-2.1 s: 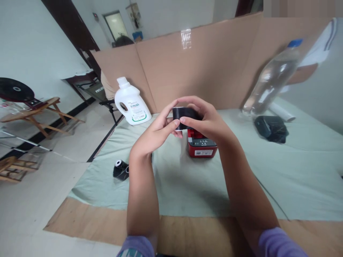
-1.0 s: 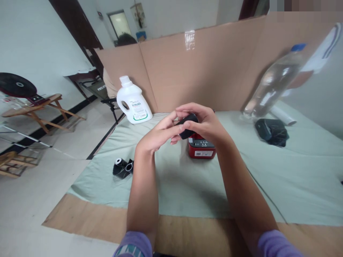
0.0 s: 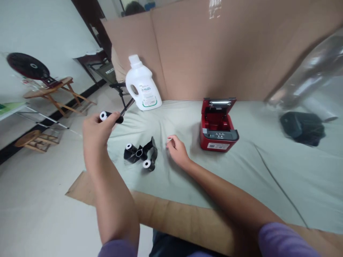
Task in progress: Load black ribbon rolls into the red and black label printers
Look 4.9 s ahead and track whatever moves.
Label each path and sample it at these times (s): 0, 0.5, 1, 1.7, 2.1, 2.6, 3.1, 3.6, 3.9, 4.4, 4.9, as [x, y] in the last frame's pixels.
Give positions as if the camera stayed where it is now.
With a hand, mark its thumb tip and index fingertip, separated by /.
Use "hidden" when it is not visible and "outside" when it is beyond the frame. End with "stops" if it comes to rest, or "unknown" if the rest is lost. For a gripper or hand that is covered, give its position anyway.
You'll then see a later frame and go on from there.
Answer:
black ribbon roll: [109, 117] [118, 138] [125, 139] [127, 136] stops
black ribbon roll: [141, 153] [141, 153] [141, 153] [141, 153] [141, 153] [138, 152] [138, 132] [194, 112] [204, 120] [216, 117] [215, 118]
left hand: [121, 115]/[114, 122] [124, 138]/[118, 135] [131, 140]/[127, 137] [118, 144]/[117, 143] [137, 148]/[135, 147] [144, 155]/[140, 150] [135, 133]/[135, 124] [197, 115]/[197, 108] [201, 121]/[205, 108] [212, 115]/[213, 108] [213, 117]/[213, 108]
right hand: [166, 141]/[166, 140] [163, 144]/[162, 143] [164, 142]/[162, 144] [165, 142]/[163, 145] [164, 142]/[163, 145] [164, 143]/[163, 146] [168, 137]/[166, 139] [207, 118]/[198, 101] [217, 122]/[211, 121] [229, 120]/[225, 122] [226, 120]/[234, 126]

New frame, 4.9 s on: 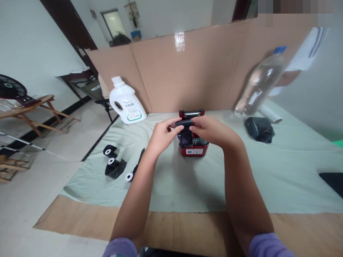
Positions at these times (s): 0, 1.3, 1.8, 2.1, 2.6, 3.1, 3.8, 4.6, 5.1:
black ribbon roll: [184, 127] [190, 133] [192, 137] hidden hidden hidden hidden hidden hidden
left hand: [183, 126]/[183, 119] [182, 141]/[185, 131] [192, 141]/[194, 137] [191, 138]/[193, 138] [190, 135]/[192, 136] [181, 133]/[181, 127] stops
right hand: [193, 128]/[198, 133] [195, 129]/[192, 126] [195, 132]/[193, 134] [204, 120]/[202, 120] [201, 124]/[201, 122] [204, 132]/[198, 125] [204, 134]/[198, 125] [205, 132]/[201, 136] [204, 134]/[198, 135]

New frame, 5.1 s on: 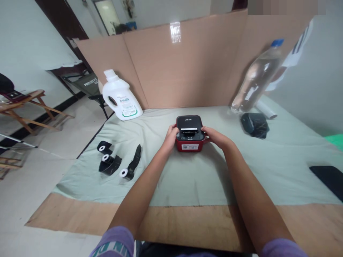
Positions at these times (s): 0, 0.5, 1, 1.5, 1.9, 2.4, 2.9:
red label printer: [189, 134] [190, 134] [190, 135] [189, 134] [189, 135] [189, 134] [150, 120]
left hand: [178, 129]/[179, 125] [178, 129]/[178, 124] [178, 130]/[179, 125] [179, 124]/[179, 125] [180, 130]/[179, 125] [175, 130]/[179, 128] [142, 119]/[144, 117]
right hand: [199, 130]/[194, 130] [200, 127]/[196, 127] [200, 129]/[198, 121] unknown

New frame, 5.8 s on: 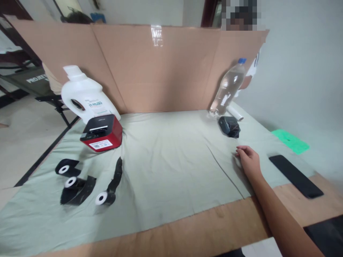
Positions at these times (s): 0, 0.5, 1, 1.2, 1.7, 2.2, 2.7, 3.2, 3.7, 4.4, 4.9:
black label printer: [229, 126] [229, 126] [229, 126] [229, 126] [225, 126] [180, 140] [178, 141] [179, 144] stops
right hand: [238, 150]/[238, 149] [239, 150]/[238, 149] [236, 151]/[236, 149] [232, 145]/[237, 137] [216, 128]/[229, 118] [174, 145]/[185, 128] [171, 146]/[183, 129] [175, 144]/[188, 129] [190, 141]/[185, 138] stops

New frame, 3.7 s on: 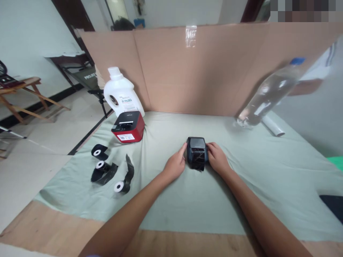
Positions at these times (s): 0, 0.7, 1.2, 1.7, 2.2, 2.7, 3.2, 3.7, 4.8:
left hand: [183, 158]/[186, 143] [183, 162]/[186, 144] [180, 159]/[187, 146] [180, 159]/[187, 146] [180, 157]/[187, 144] [180, 157]/[188, 143] [180, 152]/[187, 139] [191, 136]/[198, 135] [194, 144]/[197, 140]

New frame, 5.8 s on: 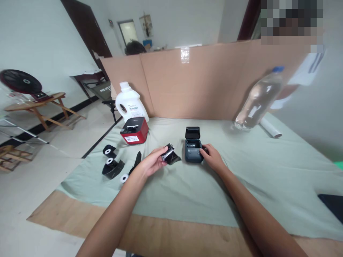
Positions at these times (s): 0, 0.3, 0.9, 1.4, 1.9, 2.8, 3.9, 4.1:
black ribbon roll: [110, 167] [110, 167] [110, 167] [110, 167] [111, 166] [189, 140] [194, 144] [194, 144]
black ribbon roll: [168, 153] [150, 158] [110, 168] [119, 173] stops
right hand: [200, 149]/[199, 148] [200, 149]/[199, 148] [200, 149]/[199, 148] [200, 149]/[199, 148] [200, 149]/[199, 148] [189, 133]/[187, 129] [197, 141]/[190, 138] [196, 141]/[189, 139]

